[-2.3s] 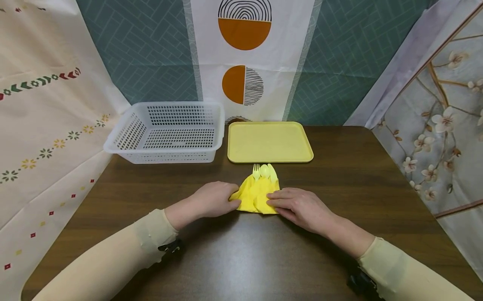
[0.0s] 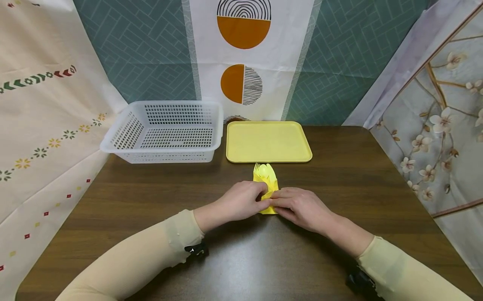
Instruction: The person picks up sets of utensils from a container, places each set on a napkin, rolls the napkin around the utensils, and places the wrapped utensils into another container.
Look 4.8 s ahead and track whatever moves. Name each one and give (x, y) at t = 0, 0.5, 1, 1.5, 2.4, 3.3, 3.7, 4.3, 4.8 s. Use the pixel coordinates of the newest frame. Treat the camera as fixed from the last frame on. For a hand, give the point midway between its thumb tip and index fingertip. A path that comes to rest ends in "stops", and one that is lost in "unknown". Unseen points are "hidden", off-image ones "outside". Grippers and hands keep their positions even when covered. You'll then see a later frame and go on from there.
left hand: (263, 203) (265, 203) (266, 205) (266, 206) (269, 210) (262, 217) (264, 216) (264, 219) (265, 222)
right hand: (269, 209) (270, 210) (270, 210) (270, 210) (271, 207) (278, 206) (280, 206) (278, 202) (281, 206)

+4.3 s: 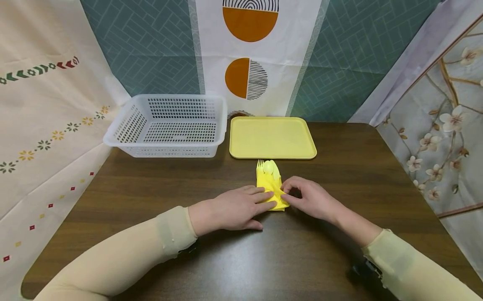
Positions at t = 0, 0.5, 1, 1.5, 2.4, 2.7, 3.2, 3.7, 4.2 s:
right hand: (282, 200) (285, 204) (288, 206) (283, 202) (275, 211) stops

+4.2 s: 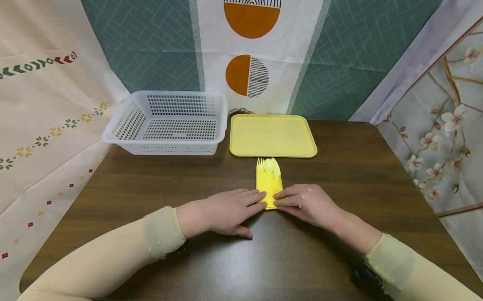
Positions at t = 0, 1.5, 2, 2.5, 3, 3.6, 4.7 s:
yellow napkin with plastic utensils: (269, 184) (270, 185) (270, 184) (272, 183) (273, 182) (275, 182) (285, 184)
left hand: (258, 220) (257, 189) (260, 192) (269, 194) (274, 192) (276, 191) (280, 188)
right hand: (275, 209) (277, 209) (277, 209) (280, 209) (280, 209) (281, 209) (285, 214)

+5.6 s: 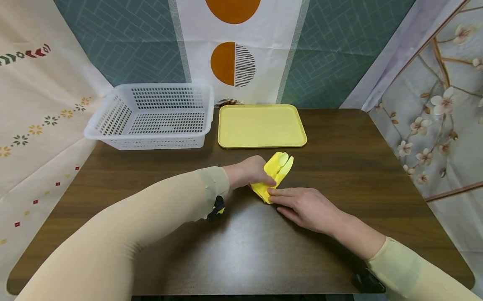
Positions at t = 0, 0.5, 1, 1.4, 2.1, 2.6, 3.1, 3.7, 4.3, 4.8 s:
yellow napkin with plastic utensils: (272, 177) (273, 175) (265, 153) (253, 134) (246, 126) (238, 121) (236, 119) stops
left hand: (268, 182) (268, 181) (268, 162) (259, 142) (252, 133) (246, 127) (244, 124) stops
right hand: (272, 207) (272, 206) (270, 188) (262, 167) (260, 154) (257, 146) (257, 142) (256, 142) (250, 140) (246, 143)

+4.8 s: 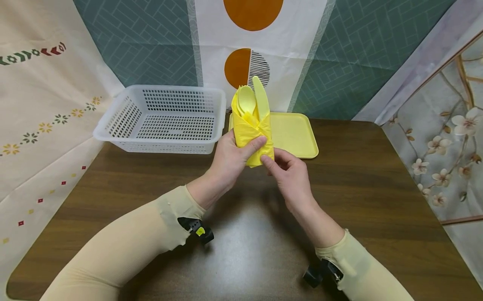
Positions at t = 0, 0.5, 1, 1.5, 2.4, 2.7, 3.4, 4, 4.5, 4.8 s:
yellow napkin with plastic utensils: (253, 125) (255, 128) (254, 127) (249, 124) (219, 110) (207, 106) (192, 99) (193, 106) (198, 114) (202, 119)
left hand: (261, 133) (263, 140) (263, 143) (258, 139) (226, 127) (214, 123) (199, 113) (198, 121) (200, 127) (201, 131)
right hand: (260, 153) (262, 157) (261, 159) (258, 158) (256, 151) (253, 145) (238, 140) (220, 143) (214, 146) (214, 146)

